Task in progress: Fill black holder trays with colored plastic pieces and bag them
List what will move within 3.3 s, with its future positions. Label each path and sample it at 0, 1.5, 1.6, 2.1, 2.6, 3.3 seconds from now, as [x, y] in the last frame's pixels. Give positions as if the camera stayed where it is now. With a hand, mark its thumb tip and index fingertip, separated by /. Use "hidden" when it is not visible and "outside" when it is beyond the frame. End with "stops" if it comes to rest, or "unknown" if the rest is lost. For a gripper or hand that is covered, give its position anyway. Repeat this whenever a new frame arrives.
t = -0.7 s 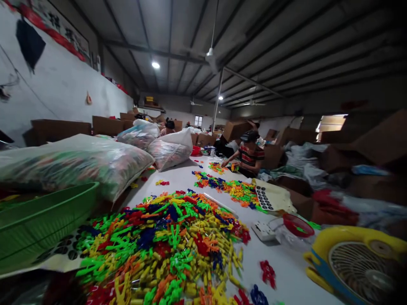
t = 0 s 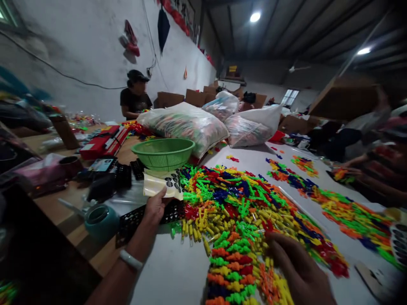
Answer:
yellow sheet of black stickers: [163, 185] [161, 193] [159, 194] [163, 197] stops
black holder tray filled with colored plastic figures: [231, 268] [231, 268] [231, 268] outside outside outside
small round sticker: hidden [190, 181] [208, 182] [282, 276] [256, 290] hidden
left hand: [167, 187]/[164, 183] [162, 202]/[157, 195] [163, 206]/[167, 205] [270, 293]/[269, 266] [227, 265]/[232, 246] [222, 260]/[228, 242]
right hand: [270, 250]/[267, 241] [196, 181]/[192, 184] [213, 183]/[210, 185] [291, 282]/[286, 281] [264, 301]/[257, 293] outside/[245, 294]

